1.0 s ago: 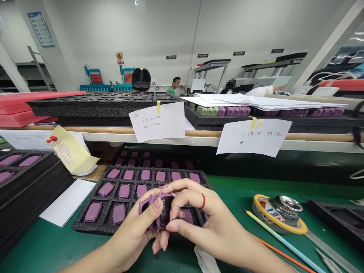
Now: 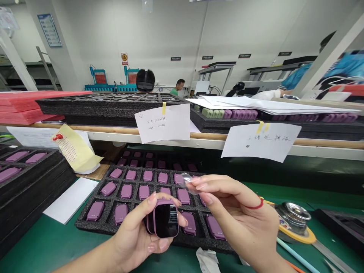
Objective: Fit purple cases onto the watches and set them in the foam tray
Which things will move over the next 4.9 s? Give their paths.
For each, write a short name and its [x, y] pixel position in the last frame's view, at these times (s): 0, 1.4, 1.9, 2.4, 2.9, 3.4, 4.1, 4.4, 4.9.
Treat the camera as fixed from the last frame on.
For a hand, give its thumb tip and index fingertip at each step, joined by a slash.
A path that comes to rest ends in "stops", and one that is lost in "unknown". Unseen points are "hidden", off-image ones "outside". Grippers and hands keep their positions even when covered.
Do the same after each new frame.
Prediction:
purple smartwatch: [166, 220] [161, 220] [152, 206] [151, 205] [151, 208] [160, 216] [164, 219] [169, 217] [179, 193]
purple smartwatch: [152, 221] [147, 219] [140, 206] [137, 208] [137, 211] [146, 218] [150, 218] [150, 214] [145, 196]
purple smartwatch: [147, 223] [142, 219] [137, 214] [132, 210] [131, 213] [141, 219] [141, 212] [141, 209] [141, 205]
clear screen film: [185, 182] [205, 187] [210, 180] [221, 180] [214, 188] [169, 215] hidden hidden hidden
left hand: [159, 191]/[176, 205] [155, 189]/[171, 202] [150, 183]/[161, 189] [144, 179]/[162, 191] [144, 180]/[163, 193] [152, 187]/[169, 201] [162, 193]/[171, 208] [160, 191]/[166, 200] [149, 178]/[156, 187]
right hand: [200, 190]/[197, 191] [216, 201]/[212, 203] [223, 197]/[221, 201] [225, 192]/[235, 190] [221, 202]/[217, 204] [190, 223]/[177, 222] [158, 244]/[160, 205] [165, 236]/[168, 200] [178, 204]/[176, 191]

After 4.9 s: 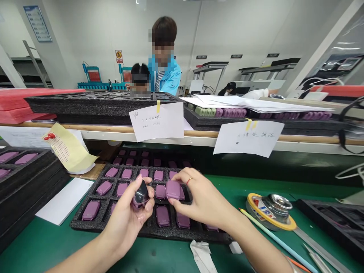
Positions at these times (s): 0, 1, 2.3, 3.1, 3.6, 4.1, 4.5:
purple smartwatch: [140, 193] [162, 216] [161, 218] [176, 192] hidden hidden hidden
purple smartwatch: [137, 202] [148, 222] [148, 225] [142, 194] [160, 206] [163, 210] [162, 217]
clear screen film: [141, 193] [186, 194] hidden hidden hidden hidden hidden
clear screen film: hidden hidden hidden hidden [160, 206] [164, 204] [180, 172]
left hand: [144, 176]/[151, 184] [157, 186]/[176, 207] [160, 189]/[167, 213] [156, 184]/[153, 187] [154, 183]/[170, 203] [159, 185]/[171, 205] [153, 184]/[182, 206]
right hand: [173, 200]/[171, 187] [195, 188]/[196, 197] [153, 236]/[154, 194] [175, 199]/[174, 187] [164, 229]/[169, 206] [170, 204]/[175, 209] [193, 184]/[193, 181]

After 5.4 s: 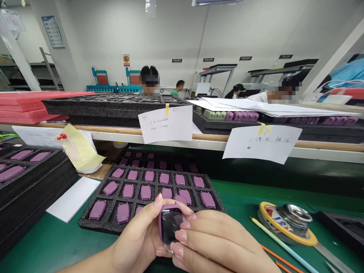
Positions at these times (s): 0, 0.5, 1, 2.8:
purple smartwatch: [171, 225] [175, 229] [177, 204] hidden
left hand: [169, 192]/[190, 216] [172, 199]/[179, 217] [165, 185]/[171, 202] [184, 209]/[176, 217]
right hand: [194, 258]/[172, 253] [165, 246]/[166, 204] [178, 212]/[174, 187] [180, 156]/[180, 152]

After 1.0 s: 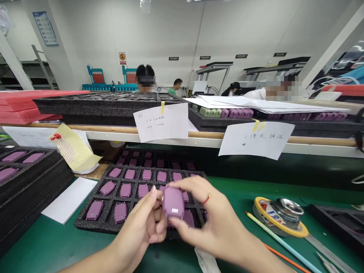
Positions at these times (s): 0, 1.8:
left hand: [161, 184]/[168, 200] [180, 207]/[173, 215]
right hand: [175, 210]/[170, 186] [177, 154]/[177, 150]

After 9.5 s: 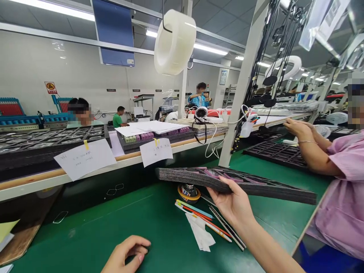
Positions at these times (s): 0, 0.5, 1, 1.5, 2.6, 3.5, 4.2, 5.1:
black foam tray of watches with lit screens: [233, 183] [144, 210] [111, 248] hidden outside stops
left hand: [146, 252]/[150, 245] [96, 213]/[104, 209] [37, 255]/[58, 259] unknown
right hand: [218, 177]/[222, 175] [156, 206]/[154, 204] unknown

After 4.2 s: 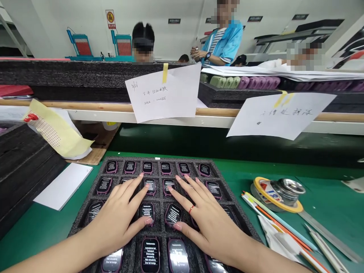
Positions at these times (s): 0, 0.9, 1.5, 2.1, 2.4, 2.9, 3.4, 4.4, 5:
left hand: [147, 215]/[151, 186] [148, 214]/[150, 185] [138, 247]/[147, 209] [138, 259]/[148, 218] [140, 257]/[148, 217] [140, 260]/[147, 217] outside/[144, 228] [143, 264]/[147, 219] outside/[149, 264]
right hand: [175, 221]/[168, 189] [184, 249]/[174, 206] [188, 258]/[175, 215] [190, 265]/[178, 220] [189, 268]/[176, 222] [185, 262]/[174, 219] outside/[183, 231] outside/[180, 245] outside

